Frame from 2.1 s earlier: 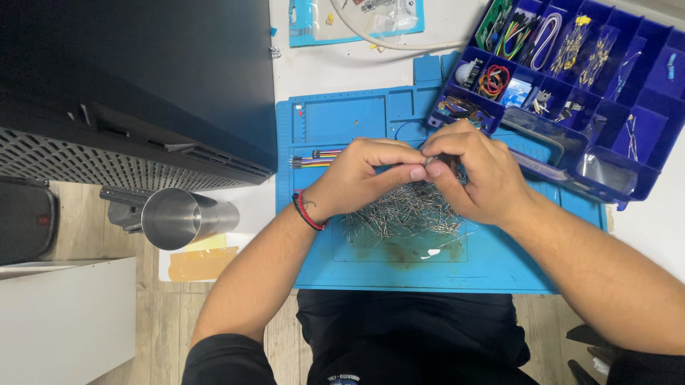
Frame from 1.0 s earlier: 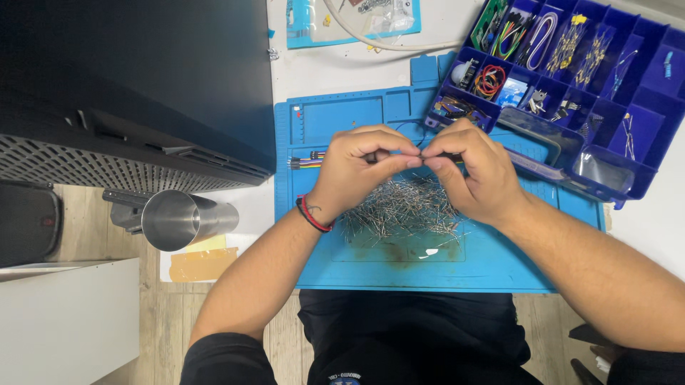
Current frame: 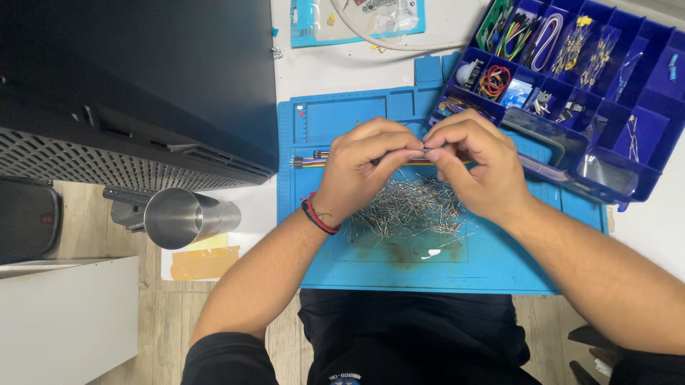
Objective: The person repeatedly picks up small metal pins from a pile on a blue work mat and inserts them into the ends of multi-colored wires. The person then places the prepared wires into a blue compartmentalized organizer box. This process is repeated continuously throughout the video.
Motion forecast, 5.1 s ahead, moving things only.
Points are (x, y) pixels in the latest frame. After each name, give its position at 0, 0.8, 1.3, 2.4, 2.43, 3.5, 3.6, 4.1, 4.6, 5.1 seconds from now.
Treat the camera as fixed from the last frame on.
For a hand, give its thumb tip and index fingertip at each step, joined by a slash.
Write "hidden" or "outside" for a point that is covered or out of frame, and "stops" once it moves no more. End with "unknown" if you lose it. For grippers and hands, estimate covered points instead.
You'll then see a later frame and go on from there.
gray jumper wire: (426, 151) (428, 146) (431, 148) (486, 83) stops
left hand: (416, 147)/(422, 145) (414, 147)/(420, 136) (419, 150)/(430, 141) (413, 148)/(417, 127) (413, 148)/(416, 127) (399, 141)/(403, 125) (397, 146)/(398, 129) (396, 144)/(392, 145) (394, 129)/(392, 128) (395, 127)/(395, 125)
right hand: (431, 146)/(430, 146) (440, 147)/(444, 137) (428, 152)/(438, 143) (507, 73)/(500, 77) (510, 70)/(503, 74) (478, 101)/(487, 92) (478, 103)/(486, 91) (481, 96)/(487, 88) (481, 104)/(498, 72) (469, 107)/(481, 88)

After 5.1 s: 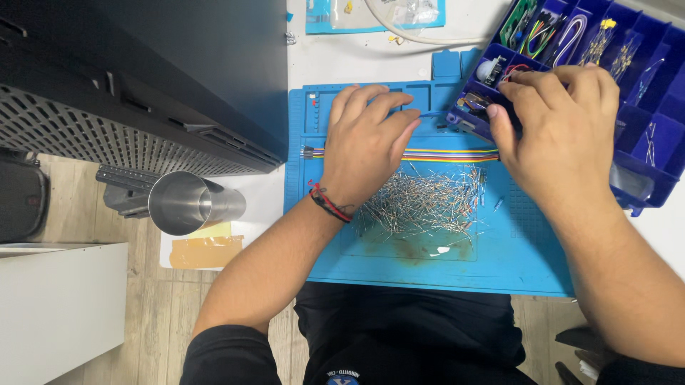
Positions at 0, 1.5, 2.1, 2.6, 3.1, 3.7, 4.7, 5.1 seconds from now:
blue-purple jumper wire: (428, 118) (445, 133) (450, 138) (450, 146) (455, 140) (453, 140) (538, 61) (517, 74)
left hand: (415, 119)/(415, 117) (433, 140)/(434, 120) (446, 156)/(447, 147) (440, 148)/(436, 129) (438, 146)/(449, 144) (439, 148)/(446, 137) (440, 143)/(440, 135) (436, 139)/(440, 135)
right hand: (492, 103)/(505, 85) (454, 153)/(458, 147) (452, 154)/(446, 154) (451, 148)/(457, 152) (459, 136)/(461, 139) (457, 138)/(452, 127) (551, 49)/(551, 61) (541, 91)/(517, 84)

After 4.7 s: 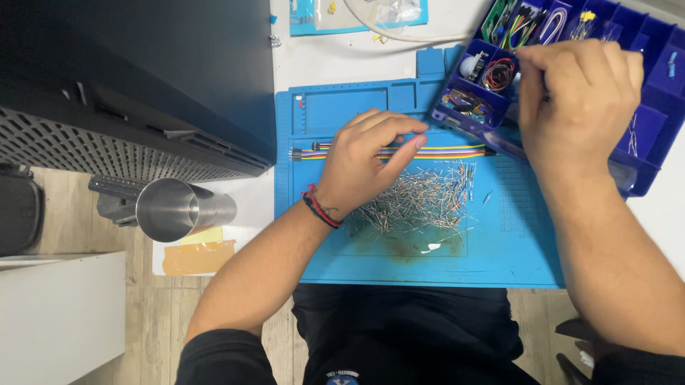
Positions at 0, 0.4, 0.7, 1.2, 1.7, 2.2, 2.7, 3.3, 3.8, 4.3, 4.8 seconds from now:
blue-purple jumper wire: (516, 58) (497, 72) (497, 72) (492, 73) (491, 74) (495, 74) stops
left hand: (423, 142)/(423, 134) (419, 139)/(423, 135) (418, 139)/(422, 135) (417, 138)/(421, 136) (345, 122)/(353, 125) (359, 153)/(359, 152) (393, 160)/(385, 174) (414, 142)/(416, 140) (418, 146)/(415, 147) (415, 135)/(415, 112) (405, 135)/(410, 123)
right hand: (528, 46)/(529, 58) (521, 88)/(498, 81) (513, 83)/(511, 74) (502, 90)/(497, 79) (507, 90)/(505, 84) (495, 87)/(507, 70) (479, 117)/(461, 119) (433, 149)/(440, 137) (433, 148)/(438, 145) (491, 103)/(494, 113) (577, 58)/(605, 8)

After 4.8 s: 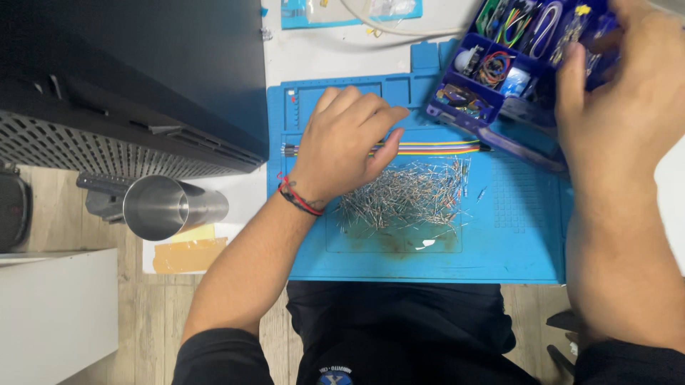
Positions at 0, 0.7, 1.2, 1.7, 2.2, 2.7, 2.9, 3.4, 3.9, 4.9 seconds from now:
left hand: (398, 131)/(403, 119) (401, 164)/(386, 175) (406, 163)/(392, 169) (404, 157)/(394, 163) (416, 156)/(415, 156) (421, 152)/(423, 154) (421, 153)/(424, 153) (421, 143)/(428, 136) (421, 148)/(420, 139) (423, 146)/(428, 147)
right hand: (571, 53)/(599, 1) (447, 130)/(445, 128) (445, 131)/(442, 132) (444, 135)/(438, 132) (461, 141)/(445, 131) (438, 140)/(434, 146) (436, 141)/(433, 146) (433, 143)/(435, 142) (438, 141)/(445, 139) (429, 150)/(436, 148)

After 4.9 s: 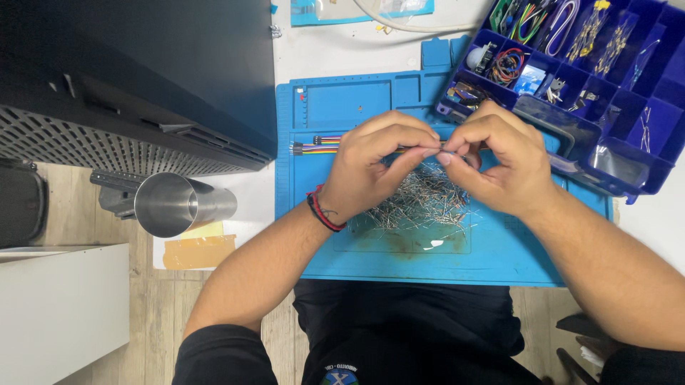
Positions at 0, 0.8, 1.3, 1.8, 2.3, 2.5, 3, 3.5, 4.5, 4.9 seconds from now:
left hand: (433, 144)/(439, 145) (433, 147)/(439, 145) (436, 150)/(445, 147) (438, 156)/(446, 154) (433, 149)/(437, 142) (429, 144)/(435, 142) (432, 144)/(439, 139) (436, 145)/(439, 119) (423, 152)/(399, 157) (393, 189)/(389, 178)
right hand: (440, 148)/(447, 146) (442, 145)/(450, 145) (443, 142)/(451, 146) (446, 142)/(454, 151) (449, 134)/(453, 136) (444, 141)/(449, 138) (444, 139)/(446, 141) (463, 124)/(468, 123) (679, 37)/outside (428, 161)/(424, 159)

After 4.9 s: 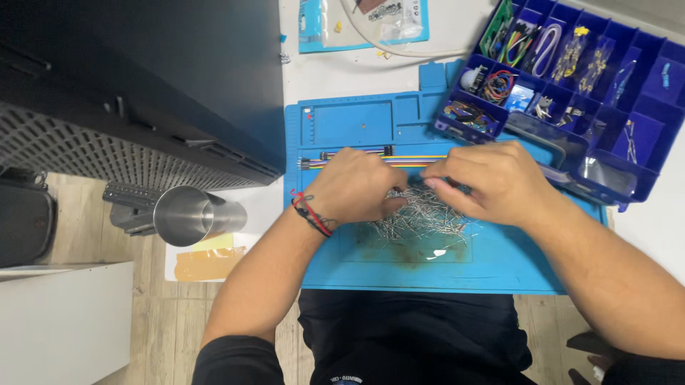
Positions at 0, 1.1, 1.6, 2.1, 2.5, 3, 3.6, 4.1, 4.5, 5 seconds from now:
small blue resistor: hidden (434, 161) (445, 156) (441, 158) (442, 161) (441, 160) (443, 161) (443, 145) (446, 158) hidden
left hand: (397, 202)/(394, 192) (425, 165)/(427, 158) (434, 158)/(445, 153) (433, 164)/(440, 152) (436, 166)/(444, 161) (433, 162)/(437, 157) (430, 161)/(438, 160) (423, 152)/(428, 150) (433, 163)/(436, 157) (426, 150)/(430, 140)
right hand: (430, 175)/(426, 173) (439, 161)/(443, 160) (448, 154)/(452, 153) (445, 155)/(446, 157) (449, 155)/(447, 158) (447, 153)/(447, 155) (450, 152)/(452, 157) (474, 141)/(488, 137) (465, 147)/(463, 153) (677, 57)/(672, 55)

